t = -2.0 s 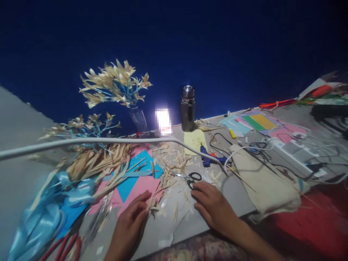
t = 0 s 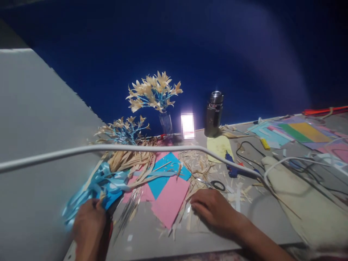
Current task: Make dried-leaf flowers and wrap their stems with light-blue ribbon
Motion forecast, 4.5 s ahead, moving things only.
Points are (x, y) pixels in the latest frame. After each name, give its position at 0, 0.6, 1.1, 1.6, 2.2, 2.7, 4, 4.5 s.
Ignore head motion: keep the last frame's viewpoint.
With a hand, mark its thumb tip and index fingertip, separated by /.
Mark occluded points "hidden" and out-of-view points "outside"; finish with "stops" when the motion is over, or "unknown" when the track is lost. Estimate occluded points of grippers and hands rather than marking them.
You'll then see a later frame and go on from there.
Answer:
small dried-leaf flower: (100, 202) (128, 180) (141, 173) (171, 165) (177, 168) (181, 167) (184, 164) (183, 155)
white tape roll: hidden (146, 180) (174, 175) (187, 178) (191, 186) (194, 188) (202, 174) (199, 160)
left hand: (102, 198)/(101, 205) (136, 183)/(131, 180) (145, 170)/(141, 171) (180, 164)/(175, 166) (186, 167)/(177, 174) (188, 169)/(181, 174) (189, 167)/(190, 166) (189, 157)/(185, 158)
right hand: (194, 204)/(190, 209) (165, 188)/(161, 175) (185, 179)/(183, 180) (199, 188)/(196, 189) (201, 194)/(200, 198) (205, 187)/(199, 183) (215, 175)/(211, 181) (211, 153)/(208, 161)

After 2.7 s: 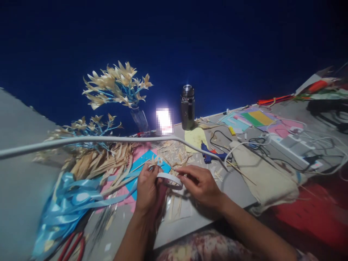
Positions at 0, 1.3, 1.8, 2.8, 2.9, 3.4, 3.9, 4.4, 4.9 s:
small dried-leaf flower: (154, 163) (160, 160) (159, 152) (155, 153) (155, 153) (157, 154) (160, 153) (161, 154) (158, 154)
white tape roll: (169, 181) (178, 166) (175, 153) (169, 159) (169, 160) (171, 162) (172, 162) (167, 171) (163, 170)
left hand: (162, 163)/(156, 170) (166, 162)/(166, 161) (166, 152)/(162, 154) (159, 157)/(156, 156) (159, 158)/(156, 156) (160, 158)/(155, 160) (166, 154)/(165, 157) (167, 154)/(161, 161) (161, 157)/(157, 162)
right hand: (179, 177)/(174, 175) (188, 165)/(186, 171) (184, 145)/(183, 153) (177, 164)/(173, 159) (176, 166)/(172, 165) (182, 150)/(181, 154) (175, 163)/(174, 170) (172, 172)/(177, 183) (173, 171)/(171, 175)

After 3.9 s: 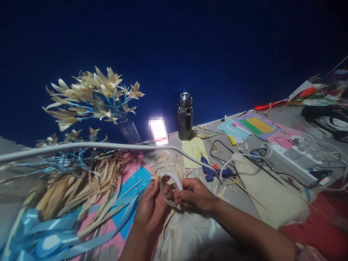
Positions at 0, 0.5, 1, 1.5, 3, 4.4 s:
small dried-leaf flower: (156, 178) (157, 179) (153, 177) (152, 177) (150, 177) (140, 189)
white tape roll: (171, 190) (166, 204) (160, 203) (166, 200) (163, 200) (163, 199)
left hand: (163, 178)/(161, 182) (165, 179)/(157, 188) (157, 180)/(152, 189) (159, 177)/(153, 188) (156, 176)/(152, 188) (151, 184)/(147, 194)
right hand: (176, 196)/(174, 201) (173, 207)/(178, 218) (174, 209)/(170, 209) (177, 202)/(177, 203) (177, 201)/(174, 205) (177, 193)/(171, 190)

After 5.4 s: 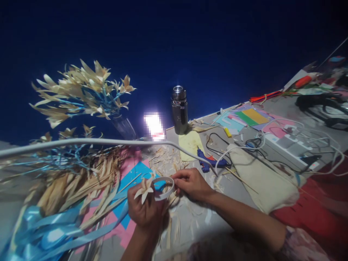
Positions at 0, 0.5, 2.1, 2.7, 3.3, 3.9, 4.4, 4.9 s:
small dried-leaf flower: (145, 189) (127, 178) hidden (107, 185) (101, 188) (114, 183) (156, 176) (150, 175)
white tape roll: (162, 188) (150, 186) hidden (138, 186) (136, 187) (145, 190) (167, 177) (151, 184)
black-handled scissors: hidden (184, 190) (188, 188) (191, 195) (181, 208) (181, 200) (189, 191) (189, 197)
left hand: (152, 182)/(145, 186) (140, 172)/(136, 187) unknown
right hand: (174, 182)/(170, 182) (179, 178)/(178, 179) (199, 193)/(199, 191) (197, 205)/(195, 206) (178, 227)/(177, 222) (177, 211)/(187, 216) (191, 202)/(198, 202) (191, 208)/(198, 206)

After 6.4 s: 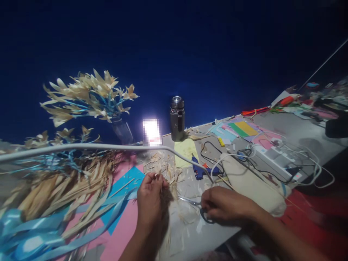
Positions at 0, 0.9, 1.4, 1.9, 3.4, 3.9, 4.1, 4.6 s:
small dried-leaf flower: (157, 176) (156, 183) (157, 182) (161, 187) stops
black-handled scissors: (199, 207) hidden hidden (206, 202) stops
left hand: (166, 172)/(160, 180) (164, 182)/(159, 185) (163, 182)/(162, 186) (163, 189)/(159, 186) (170, 190)/(163, 190) (166, 185)/(162, 186) (167, 187)/(164, 187) (169, 188)/(162, 187)
right hand: (207, 212)/(204, 210) (164, 191)/(170, 191) (164, 184)/(170, 188) (164, 184)/(170, 186) (167, 189)/(172, 195) (173, 184)/(178, 191) (173, 182)/(179, 190) (169, 184)/(176, 192)

